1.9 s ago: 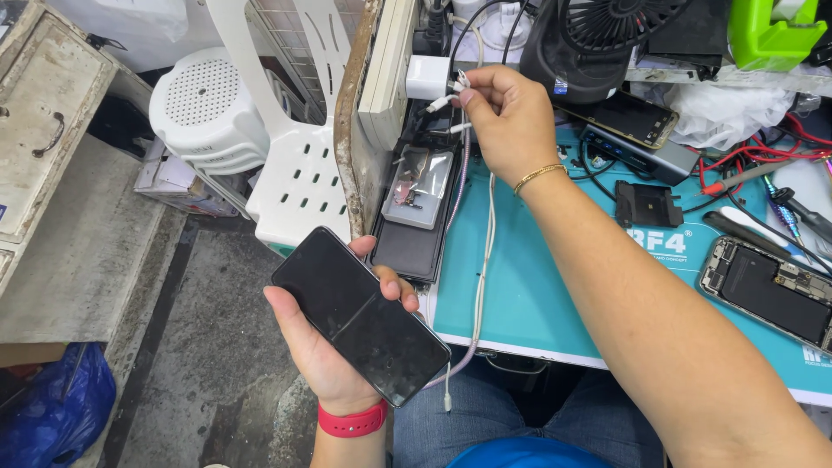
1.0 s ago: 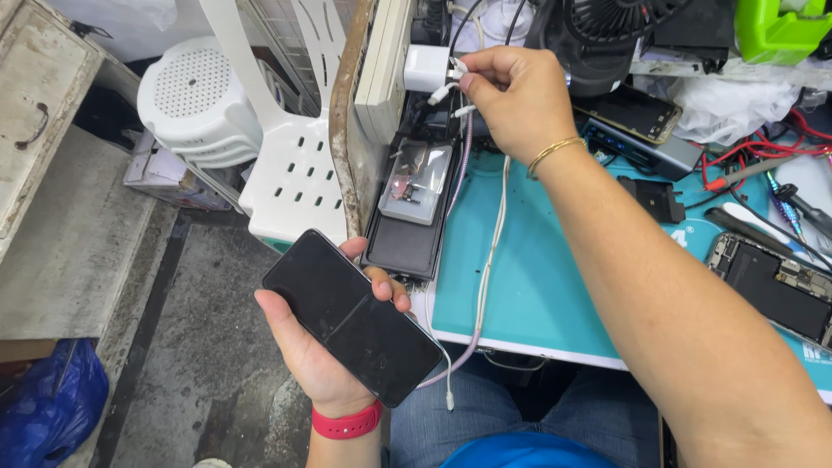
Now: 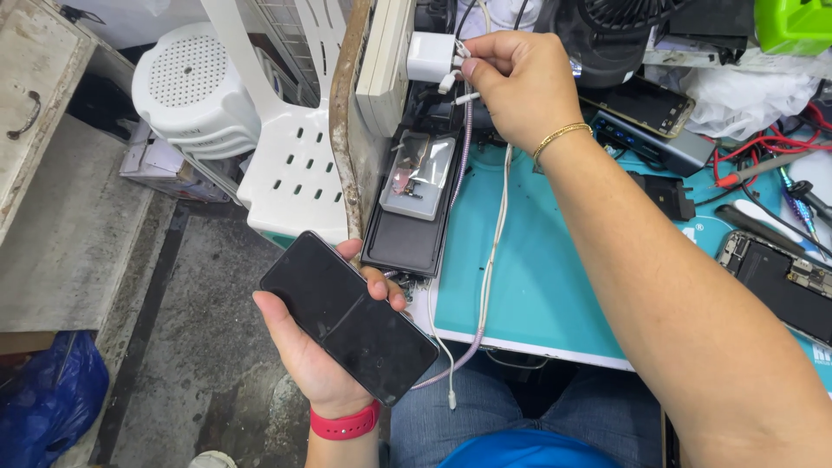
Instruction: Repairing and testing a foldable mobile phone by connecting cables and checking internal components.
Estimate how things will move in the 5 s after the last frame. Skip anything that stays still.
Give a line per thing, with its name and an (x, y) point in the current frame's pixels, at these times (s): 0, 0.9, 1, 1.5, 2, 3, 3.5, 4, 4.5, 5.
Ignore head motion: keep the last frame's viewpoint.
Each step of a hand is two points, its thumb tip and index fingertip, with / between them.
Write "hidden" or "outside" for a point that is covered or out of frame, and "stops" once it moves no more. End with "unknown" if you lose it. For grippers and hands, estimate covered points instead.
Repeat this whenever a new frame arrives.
black foldable phone: (347, 319) (380, 322) (380, 325) (354, 343) (321, 356) (294, 360) (300, 359) (317, 358) stops
purple and white charging cable: (480, 331) (470, 338) (472, 338) (467, 337) (463, 333) (557, 352) (529, 346) (529, 339) (528, 340) (530, 347)
left hand: (258, 299)/(358, 250) (286, 301)/(391, 252) (285, 305)/(391, 253) (257, 327)/(365, 271) (219, 346)/(327, 281) (194, 357)/(297, 285) (203, 353)/(303, 288) (220, 347)/(321, 287) (227, 347)/(326, 288) (230, 348)/(326, 292)
right hand: (465, 64)/(459, 54) (590, 121)/(573, 89) (589, 118)/(573, 91) (546, 117)/(528, 95) (509, 132)/(498, 126) (564, 301)/(504, 283) (542, 191)/(500, 174) (493, 71)/(477, 69) (469, 64)/(458, 68) (462, 93)/(475, 101)

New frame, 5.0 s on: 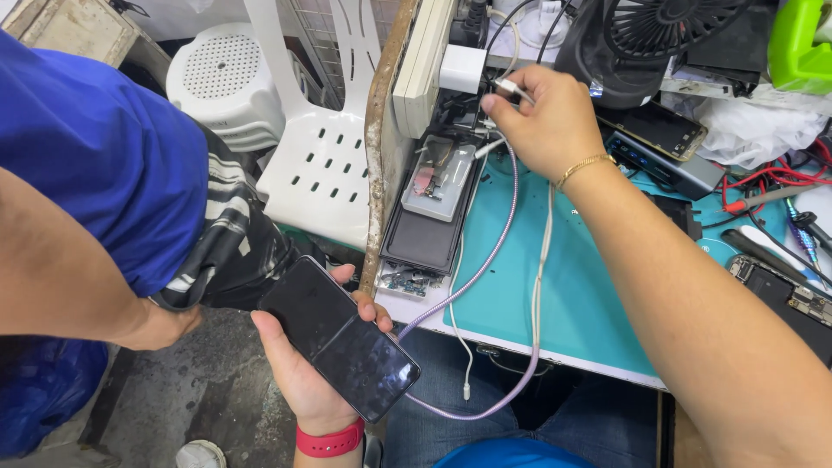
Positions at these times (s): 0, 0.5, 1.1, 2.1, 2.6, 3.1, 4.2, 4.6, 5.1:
black foldable phone: (338, 338) (340, 339) (342, 338) (338, 335) (352, 334) (636, 200) (697, 221) (700, 228) (729, 199)
purple and white charging cable: (536, 348) (531, 356) (533, 346) (542, 336) (452, 286) (563, 379) (505, 270) (507, 270) (512, 227)
left hand: (256, 317)/(349, 274) (259, 316)/(352, 272) (259, 315)/(353, 274) (258, 316)/(348, 271) (265, 312)/(364, 265) (558, 129)/(695, 125) (641, 159)/(735, 167) (649, 169)/(741, 175) (698, 118)/(808, 183)
right hand: (489, 101)/(502, 110) (506, 112)/(504, 116) (506, 90)/(503, 91) (505, 77)/(516, 94) (614, 249)/(591, 269) (666, 361)/(638, 357) (695, 330)/(691, 350) (693, 330)/(689, 347) (693, 341)/(688, 305)

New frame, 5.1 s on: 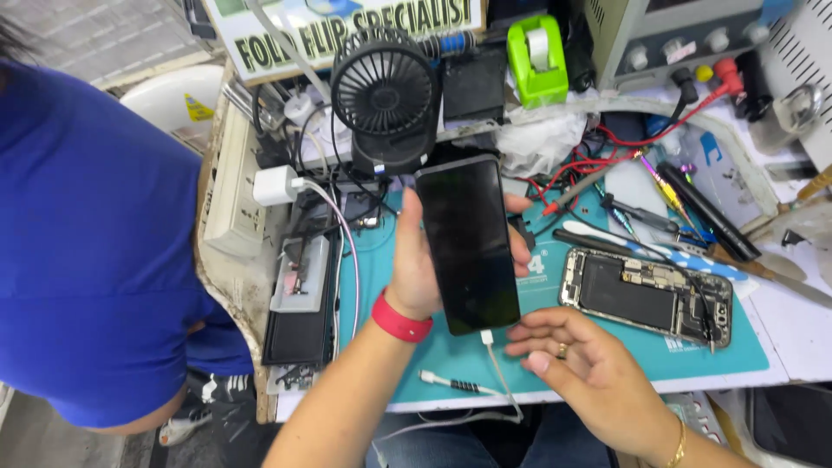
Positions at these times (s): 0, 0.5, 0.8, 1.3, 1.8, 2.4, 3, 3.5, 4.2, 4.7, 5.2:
black foldable phone: (468, 244) (500, 288) (500, 290) (493, 291) (472, 268) (474, 274) (475, 278) (474, 275) (474, 279) (474, 281) (487, 287)
left hand: (408, 195)/(527, 208) (442, 230)/(553, 253) (441, 238)/(557, 261) (438, 234)/(550, 260) (409, 219)/(522, 235) (413, 223)/(526, 242) (422, 224)/(533, 249) (420, 218)/(526, 248) (421, 220)/(519, 260) (421, 227)/(521, 258) (428, 238)/(531, 262)
right hand: (530, 359)/(522, 325) (541, 352)/(538, 319) (537, 353)/(522, 322) (538, 355)/(523, 333) (529, 370)/(515, 321) (526, 378)/(514, 325) (525, 380)/(515, 327) (525, 381)/(516, 327) (521, 382)/(509, 337) (522, 380)/(512, 325) (514, 384)/(539, 302)

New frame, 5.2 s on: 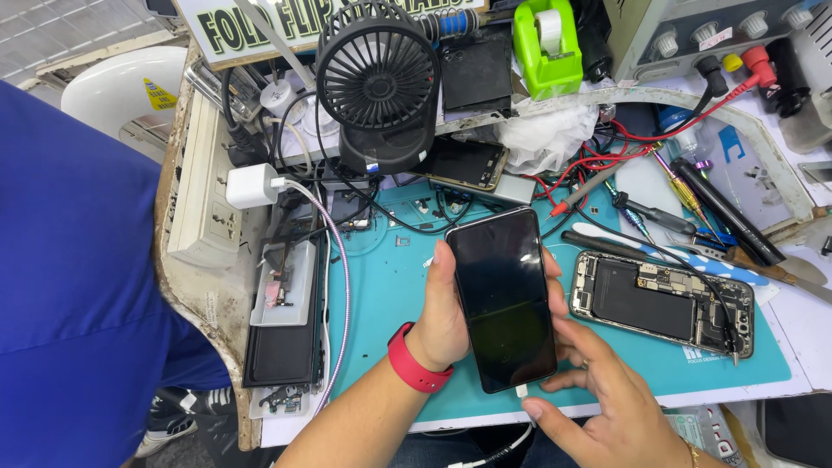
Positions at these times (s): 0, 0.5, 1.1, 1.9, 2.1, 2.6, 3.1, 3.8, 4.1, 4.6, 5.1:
left hand: (438, 247)/(556, 273) (432, 245)/(560, 279) (429, 236)/(555, 273) (426, 227)/(548, 261) (430, 223)/(547, 257) (429, 216)/(542, 250) (430, 215)/(542, 250) (433, 211)/(537, 250) (433, 210)/(536, 248) (430, 211)/(541, 250) (431, 215)/(549, 258)
right hand: (531, 403)/(555, 311) (533, 407)/(555, 319) (543, 396)/(551, 321) (547, 384)/(547, 317) (548, 380)/(546, 313) (549, 377)/(546, 310) (550, 377)/(547, 310) (548, 378)/(540, 311) (550, 375)/(543, 310) (557, 373)/(542, 312) (541, 386)/(534, 324)

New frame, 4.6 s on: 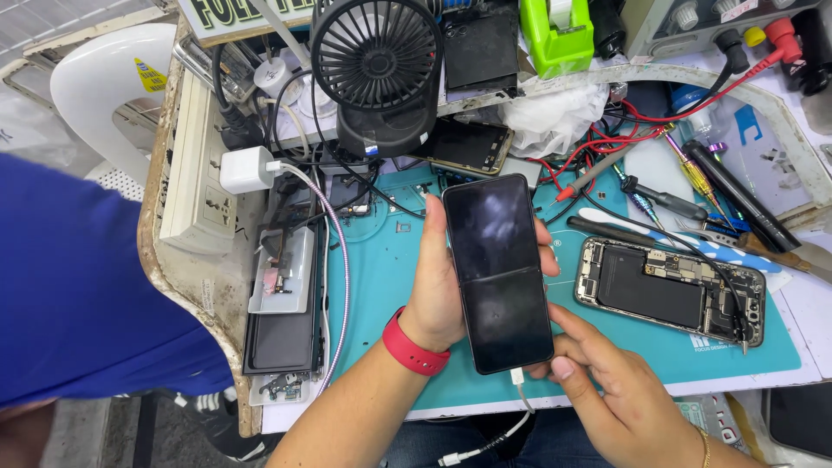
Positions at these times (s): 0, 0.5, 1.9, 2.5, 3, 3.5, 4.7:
black foldable phone: (498, 274) (498, 278) (553, 254) (565, 272) (554, 277) (542, 294) (542, 287)
left hand: (429, 198)/(546, 239) (430, 202)/(554, 247) (510, 233)/(526, 218) (545, 262)/(552, 239) (541, 253)/(543, 239) (548, 264)/(550, 266) (536, 255)/(554, 240)
right hand: (559, 364)/(545, 302) (543, 377)/(536, 314) (620, 313)/(577, 286) (598, 328)/(563, 298) (587, 334)/(556, 308) (577, 346)/(548, 322) (582, 338)/(551, 305)

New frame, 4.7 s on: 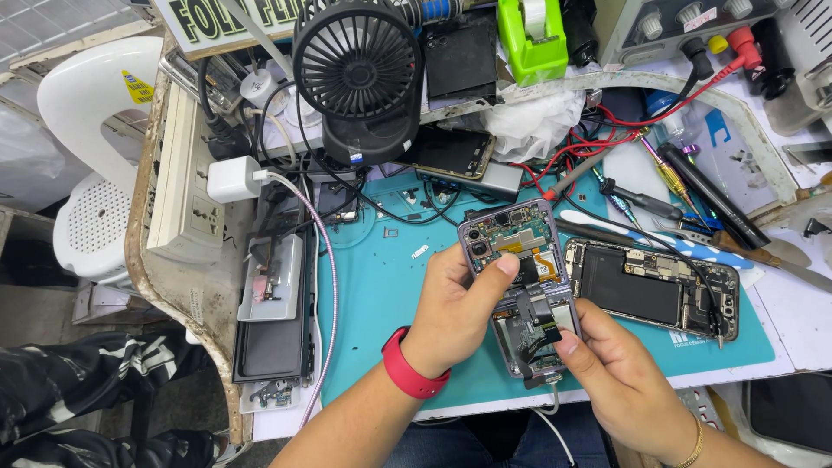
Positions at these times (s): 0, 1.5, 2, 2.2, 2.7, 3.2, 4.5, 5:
black foldable phone: (520, 289) (523, 286) (522, 283) (521, 283) (532, 276) (559, 259) (540, 266) (487, 283)
left hand: (512, 257)/(530, 243) (510, 244)/(516, 222) (504, 235)/(510, 226) (504, 236)/(511, 228) (457, 234)/(523, 225) (538, 276)/(535, 207) (511, 269)/(527, 190) (467, 274)/(536, 214)
right hand: (559, 336)/(530, 305) (578, 329)/(534, 303) (571, 323)/(528, 308) (572, 325)/(529, 299) (580, 321)/(542, 291) (596, 312)/(561, 280) (555, 349)/(545, 292) (533, 393)/(540, 326)

